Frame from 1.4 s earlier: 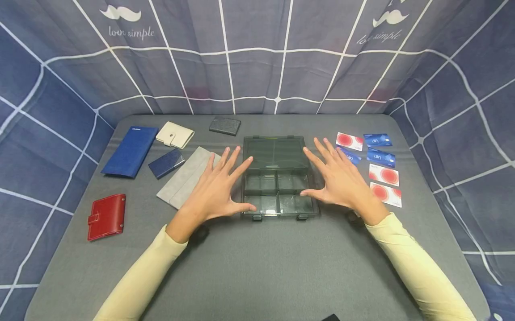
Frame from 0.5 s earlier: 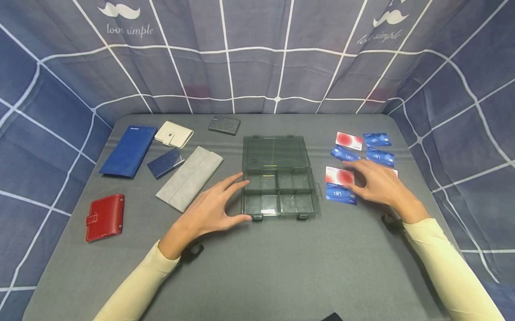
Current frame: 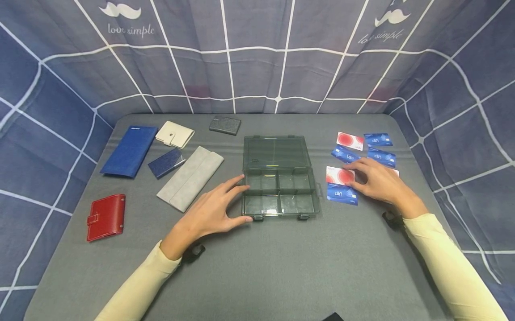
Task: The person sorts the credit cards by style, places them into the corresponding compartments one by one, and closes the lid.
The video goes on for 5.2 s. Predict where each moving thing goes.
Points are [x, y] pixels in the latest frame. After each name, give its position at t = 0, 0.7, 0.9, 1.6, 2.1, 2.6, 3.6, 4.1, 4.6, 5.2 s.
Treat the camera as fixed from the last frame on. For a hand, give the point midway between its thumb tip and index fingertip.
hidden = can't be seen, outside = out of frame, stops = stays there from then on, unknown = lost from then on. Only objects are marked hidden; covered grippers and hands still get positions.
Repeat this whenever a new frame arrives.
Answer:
red and white card: [340, 176] [340, 175] [340, 174] [341, 174] [337, 170] [322, 172] [299, 179] [295, 180] stops
right hand: [348, 176] [348, 177] [347, 178] [348, 177] [343, 173] [329, 174] [302, 179] [299, 180] [296, 181] [300, 177]

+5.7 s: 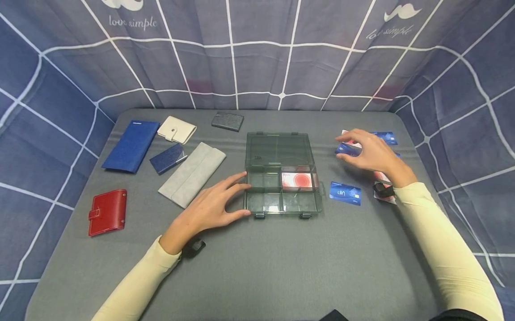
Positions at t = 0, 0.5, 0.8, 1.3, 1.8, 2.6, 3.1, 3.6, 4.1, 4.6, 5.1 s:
red and white card: [349, 136] [349, 136] [349, 136] [353, 140] [355, 139] [339, 146] [326, 157] [313, 171] [306, 177] [299, 178] [296, 178]
right hand: [338, 148] [359, 141] [362, 140] [363, 141] [364, 141] [348, 149] [336, 160] [323, 172] [314, 179] [307, 179] [304, 180]

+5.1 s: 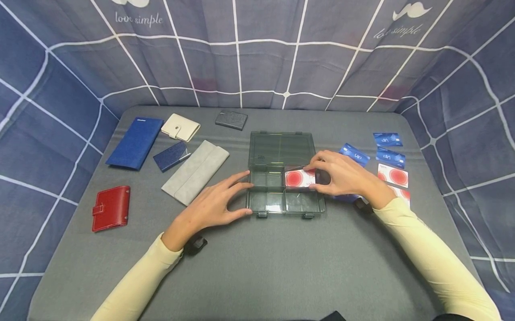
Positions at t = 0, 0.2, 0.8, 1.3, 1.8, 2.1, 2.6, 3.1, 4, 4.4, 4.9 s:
blue VIP card: [347, 198] [347, 198] [347, 198] [347, 198] [347, 198] [350, 193] [351, 191] [338, 188] [304, 199] stops
right hand: [308, 180] [308, 180] [317, 179] [342, 184] [351, 195] [354, 196] [356, 193] [342, 191] [307, 201] stops

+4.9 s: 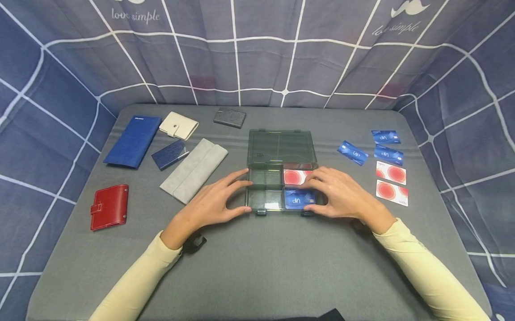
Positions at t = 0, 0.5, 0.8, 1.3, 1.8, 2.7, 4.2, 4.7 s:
blue VIP card: [352, 152] [352, 152] [352, 152] [353, 152] [353, 153] [340, 165] [300, 199] [301, 200]
right hand: [303, 199] [339, 162] [358, 153] [359, 154] [357, 156] [345, 168] [304, 201] [331, 170]

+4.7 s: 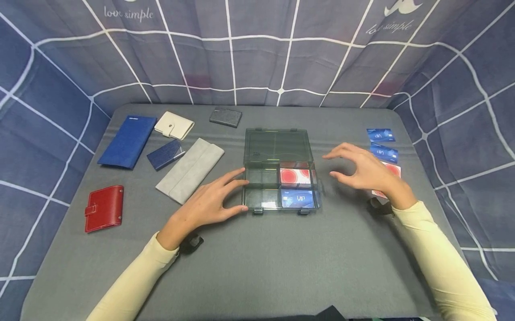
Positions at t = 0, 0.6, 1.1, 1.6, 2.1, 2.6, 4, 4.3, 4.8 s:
blue VIP card: [385, 153] [385, 153] [385, 153] [385, 153] [385, 153] [385, 153] [344, 156] [327, 160] [302, 171]
right hand: [327, 168] [370, 152] [387, 153] [392, 154] [391, 155] [390, 155] [349, 158] [332, 162] [306, 173]

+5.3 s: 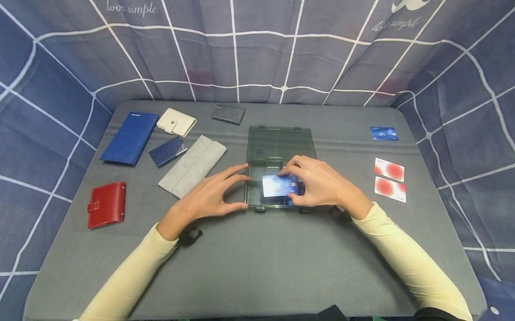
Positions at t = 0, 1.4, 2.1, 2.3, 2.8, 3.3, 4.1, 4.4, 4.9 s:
blue VIP card: [280, 185] [265, 193] stops
right hand: [283, 186] [268, 193] [289, 178] [302, 169] [339, 148] [367, 140] [389, 134] [389, 133] [394, 136]

